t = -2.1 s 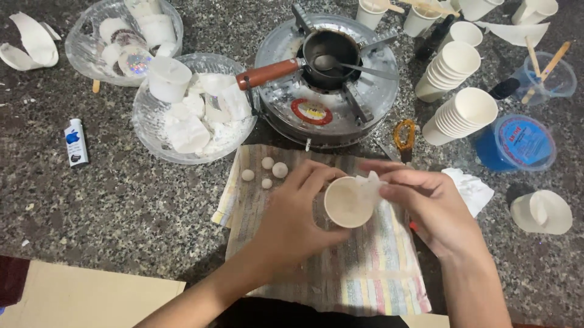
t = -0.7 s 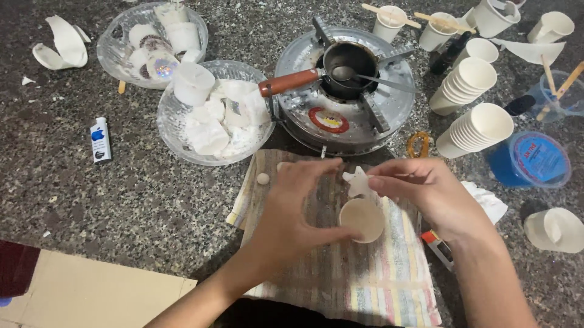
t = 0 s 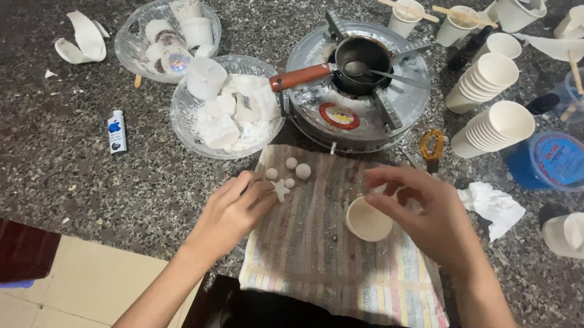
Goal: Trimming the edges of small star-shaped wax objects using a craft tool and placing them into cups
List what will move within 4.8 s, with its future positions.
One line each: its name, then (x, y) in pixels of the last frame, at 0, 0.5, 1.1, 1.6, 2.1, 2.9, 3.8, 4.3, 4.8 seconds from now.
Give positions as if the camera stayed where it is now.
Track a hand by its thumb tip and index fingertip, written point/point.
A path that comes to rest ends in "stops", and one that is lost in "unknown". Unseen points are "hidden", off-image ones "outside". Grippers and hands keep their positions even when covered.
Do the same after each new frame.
white paper cup: (370, 219) (370, 219) (320, 198) (314, 219) (346, 205) (313, 206) (322, 190) (343, 196) (338, 181)
left hand: (272, 202)/(274, 195) (297, 183)/(320, 171) (328, 226)/(331, 171) (321, 246)/(313, 188) (354, 229)/(344, 161) (322, 231)/(306, 169) (333, 214)/(313, 148) (357, 220)/(339, 151) (348, 207)/(327, 138)
right hand: (368, 197)/(365, 179) (386, 223)/(378, 218) (397, 262)/(392, 241) (385, 256)/(386, 246) (352, 207)/(348, 208) (347, 230)/(350, 229) (346, 237)/(348, 222) (354, 210)/(369, 204) (374, 235)/(376, 204)

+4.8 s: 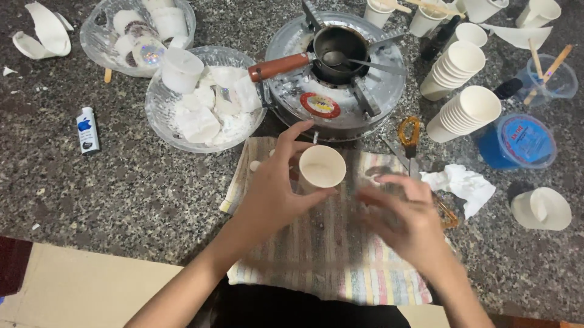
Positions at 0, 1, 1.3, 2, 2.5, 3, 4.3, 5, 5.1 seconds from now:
white paper cup: (322, 168) (338, 160) (328, 165) (335, 167) (312, 141) (315, 146) (300, 193) (297, 192) (295, 193)
left hand: (333, 192)/(310, 125) (354, 181)/(337, 110) (334, 184)/(324, 116) (349, 190)/(331, 121) (327, 169)/(296, 93) (330, 174)/(301, 98) (313, 222)/(290, 163) (308, 219)/(286, 160) (308, 218)/(285, 159)
right hand: (359, 220)/(360, 189) (347, 160)/(339, 135) (360, 182)/(358, 165) (360, 170)/(385, 164) (355, 173)/(349, 153) (346, 165)/(347, 164) (336, 199)/(340, 198) (319, 217)/(325, 213) (315, 219)/(313, 209)

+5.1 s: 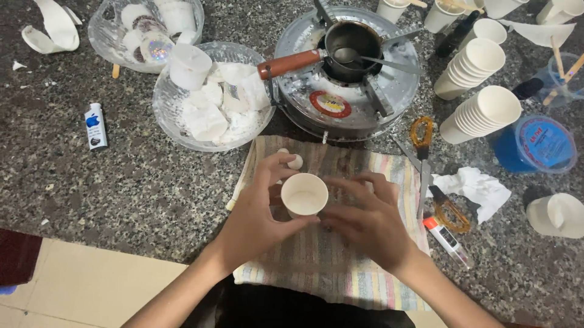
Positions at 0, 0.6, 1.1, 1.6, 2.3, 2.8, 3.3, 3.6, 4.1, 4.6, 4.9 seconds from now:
white paper cup: (304, 195) (305, 194) (337, 182) (323, 172) (325, 172) (345, 181) (352, 175) (343, 191) (345, 206) (362, 210) (359, 208)
left hand: (317, 221)/(294, 160) (317, 220)/(293, 163) (352, 210)/(332, 142) (337, 198)/(311, 131) (336, 200)/(313, 133) (355, 209)/(339, 139) (365, 202)/(345, 134) (356, 225)/(340, 155) (354, 228)/(347, 181) (358, 233)/(369, 177) (361, 231)/(367, 176)
right hand: (323, 221)/(321, 211) (324, 226)/(332, 225) (335, 190)/(354, 190) (331, 247)/(331, 227) (333, 224)/(333, 223) (369, 195)/(373, 187) (366, 190)/(378, 184) (367, 224)/(363, 215) (369, 275)/(357, 247) (389, 216)/(392, 211) (379, 213)/(381, 207)

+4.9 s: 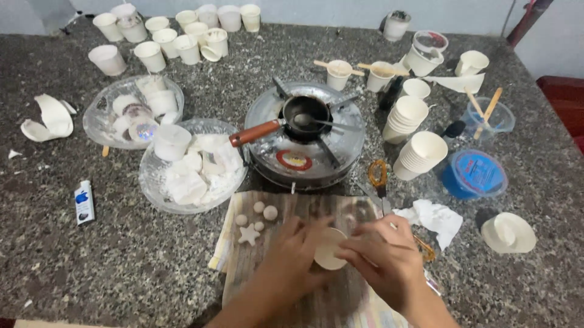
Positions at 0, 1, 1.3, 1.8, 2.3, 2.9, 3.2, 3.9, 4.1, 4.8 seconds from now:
flat white wax slab: (186, 187) (186, 187) (186, 187) (186, 187) (192, 182) (188, 179) (200, 185) stops
left hand: (335, 271)/(331, 219) (353, 254)/(343, 233) (348, 249)/(336, 244) (203, 193)/(175, 167) (197, 201)/(177, 175) (184, 192)/(186, 156) (183, 177)/(180, 147) (200, 166)/(219, 159) (191, 153)/(192, 154) (206, 184)/(187, 147)
right hand: (340, 251)/(342, 245) (355, 265)/(347, 236) (369, 254)/(350, 250) (394, 252)/(383, 226) (398, 256)/(385, 239) (397, 253)/(387, 239) (398, 256)/(385, 241) (399, 258)/(387, 243) (401, 259)/(389, 241) (404, 254)/(394, 235)

